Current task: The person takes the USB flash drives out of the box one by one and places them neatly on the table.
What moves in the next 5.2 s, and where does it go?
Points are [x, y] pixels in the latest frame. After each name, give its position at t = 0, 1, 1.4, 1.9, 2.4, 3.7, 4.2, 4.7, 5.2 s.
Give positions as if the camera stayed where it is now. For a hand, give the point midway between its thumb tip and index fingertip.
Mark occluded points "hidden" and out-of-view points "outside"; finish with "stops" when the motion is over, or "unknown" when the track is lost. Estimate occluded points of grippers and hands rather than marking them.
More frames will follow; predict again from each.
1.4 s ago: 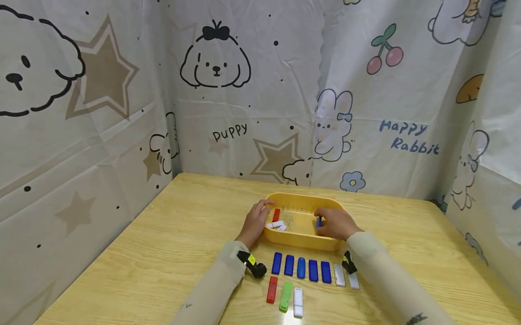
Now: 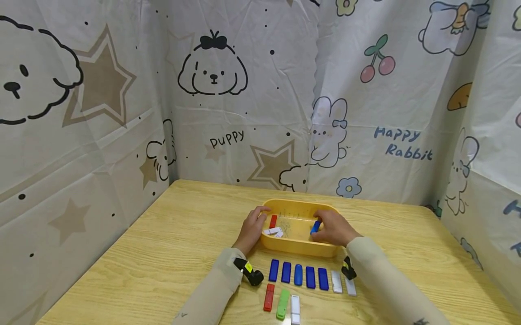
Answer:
light blue USB flash drive: [316, 227] [316, 264] [315, 283] [317, 299] [315, 306] stops
right hand: [304, 224] [304, 262] [305, 281] [305, 298] [305, 306] [305, 305] [296, 290] [281, 251] [274, 227]

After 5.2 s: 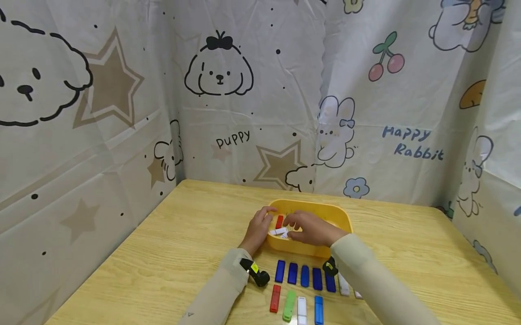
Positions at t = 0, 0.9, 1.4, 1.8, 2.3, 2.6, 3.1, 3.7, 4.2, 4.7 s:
rounded white USB flash drive: [284, 235] [284, 236] [283, 235] [284, 235] [285, 230] [294, 227] [313, 229] [330, 277] [331, 296] [335, 310]
right hand: [280, 228] [281, 232] [282, 233] [283, 234] [284, 226] [290, 220] [310, 220] [322, 259] [319, 276] [322, 291]

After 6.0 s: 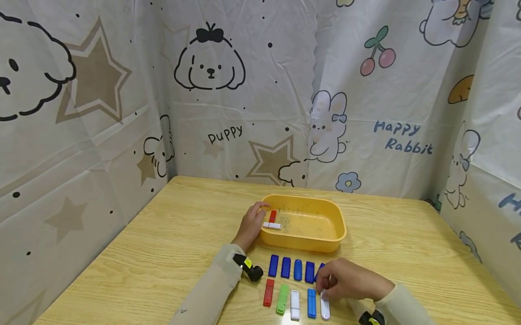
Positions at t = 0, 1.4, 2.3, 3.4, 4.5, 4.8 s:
rectangular white USB flash drive: [272, 226] [272, 226] [272, 226] [270, 226] [315, 223] [326, 245]
right hand: [313, 290] [295, 237] [268, 222] [268, 225] [304, 223] [315, 245]

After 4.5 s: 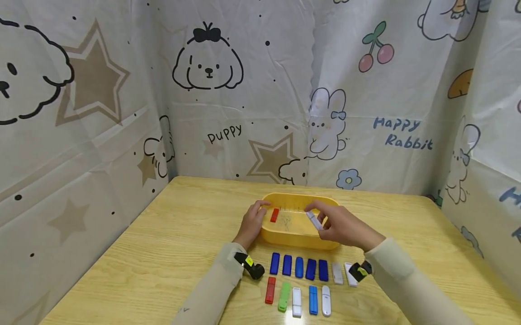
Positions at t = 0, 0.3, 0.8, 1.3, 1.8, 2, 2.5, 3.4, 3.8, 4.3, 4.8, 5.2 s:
rectangular white USB flash drive: [314, 220] [326, 243] [342, 288] [344, 301] stops
right hand: [304, 221] [315, 242] [329, 285] [330, 299] [329, 302] [328, 302] [328, 301] [327, 299] [323, 278] [298, 235] [280, 217] [273, 213]

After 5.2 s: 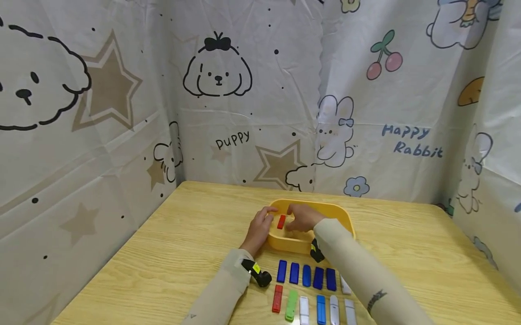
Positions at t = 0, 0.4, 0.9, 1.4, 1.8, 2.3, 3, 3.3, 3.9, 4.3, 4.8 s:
red USB flash drive: [281, 221] [281, 221] [281, 221] [282, 225] [284, 229] [301, 233] [320, 227] [334, 233] [358, 287] [362, 304] [368, 316]
right hand: [281, 219] [278, 220] [276, 222] [277, 226] [278, 232] [293, 237] [313, 227] [327, 234] [349, 283] [352, 299] [357, 312]

